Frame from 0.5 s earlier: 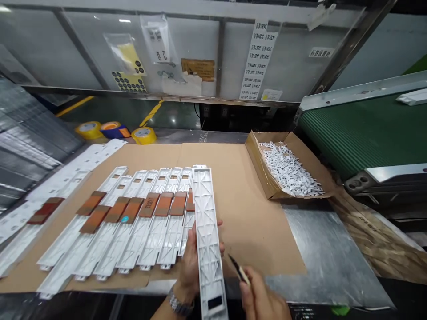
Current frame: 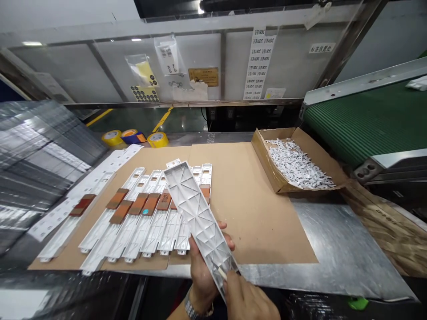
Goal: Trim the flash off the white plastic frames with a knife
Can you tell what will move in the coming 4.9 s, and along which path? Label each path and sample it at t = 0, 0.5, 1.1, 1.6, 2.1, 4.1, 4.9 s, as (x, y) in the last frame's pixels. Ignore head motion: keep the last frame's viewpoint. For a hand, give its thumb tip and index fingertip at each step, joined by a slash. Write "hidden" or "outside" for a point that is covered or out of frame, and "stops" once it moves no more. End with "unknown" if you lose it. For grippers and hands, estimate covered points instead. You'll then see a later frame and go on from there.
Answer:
craft knife with cream handle: (235, 268) (219, 284) (214, 281) (234, 259) (228, 263) hidden hidden
long white ribbed plastic frame: (202, 228) (197, 234) (190, 234) (209, 256) (212, 276) (45, 272) (101, 230)
left hand: (192, 235)/(222, 227) (188, 242)/(218, 232) (183, 243)/(213, 229) (207, 233)/(226, 242) (214, 248)/(231, 270) (25, 275)/(70, 251) (87, 207)/(106, 204)

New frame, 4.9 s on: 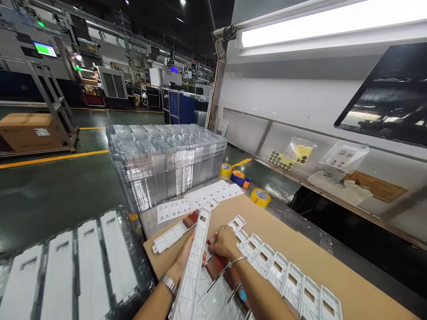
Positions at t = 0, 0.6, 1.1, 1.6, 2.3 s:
long white ribbed plastic frame: (193, 269) (193, 271) (207, 302) outside (182, 275)
orange taped weight block: (212, 240) (232, 231) (210, 294) outside (188, 257)
left hand: (196, 231)/(208, 242) (200, 234)/(206, 244) (207, 261)/(212, 269) outside/(226, 285) (187, 275)/(182, 248)
right hand: (214, 237)/(218, 232) (223, 228)/(225, 223) (212, 317)/(213, 268) (231, 276)/(228, 256) (213, 248)/(203, 248)

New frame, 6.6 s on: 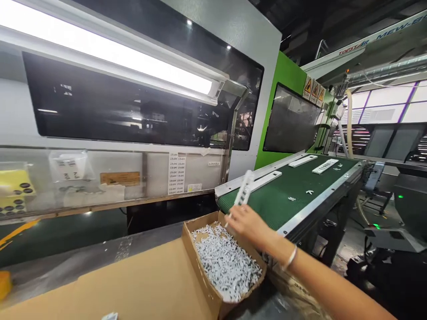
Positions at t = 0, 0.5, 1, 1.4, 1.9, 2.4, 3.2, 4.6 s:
narrow white slotted plastic frame: (242, 197) outside outside outside outside outside outside outside

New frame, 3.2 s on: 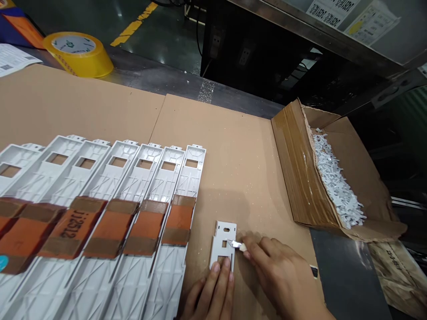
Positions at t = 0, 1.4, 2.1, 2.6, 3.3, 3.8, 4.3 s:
craft knife with cream handle: (243, 248) (254, 240) (255, 275) outside outside (262, 274) (259, 267)
narrow white slotted plastic frame: (222, 265) (222, 264) (221, 268) (223, 303) (232, 287) (233, 270) (234, 269)
left hand: (228, 295)/(232, 273) (229, 295)/(232, 274) (226, 302)/(234, 279) outside outside/(237, 295) (237, 318)/(240, 279) (234, 311)/(239, 281)
right hand: (251, 248)/(244, 241) (260, 241)/(248, 235) (250, 280)/(241, 257) outside/(337, 315) outside/(301, 298) (270, 284)/(259, 262) (269, 277)/(257, 256)

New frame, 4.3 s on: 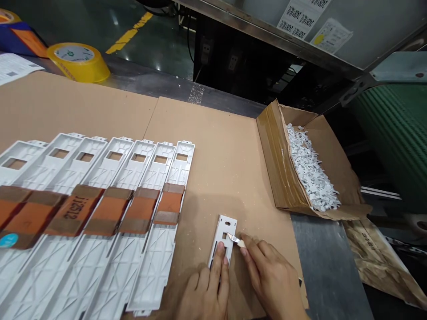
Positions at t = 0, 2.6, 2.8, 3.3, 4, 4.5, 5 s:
craft knife with cream handle: (241, 243) (259, 215) (258, 228) (243, 244) stops
right hand: (248, 249)/(240, 236) (262, 214)/(259, 210) (264, 235)/(258, 225) (250, 250)/(241, 237) stops

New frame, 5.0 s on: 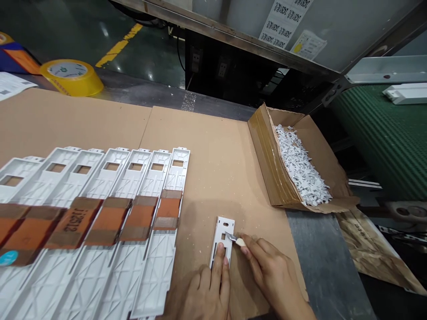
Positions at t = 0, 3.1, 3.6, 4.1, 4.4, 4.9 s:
craft knife with cream handle: (240, 242) hidden hidden outside (274, 244) outside
long white plastic frame with square hole: (407, 93) outside hidden (182, 227) (82, 286) (101, 289)
right hand: (249, 247)/(239, 236) outside outside unknown

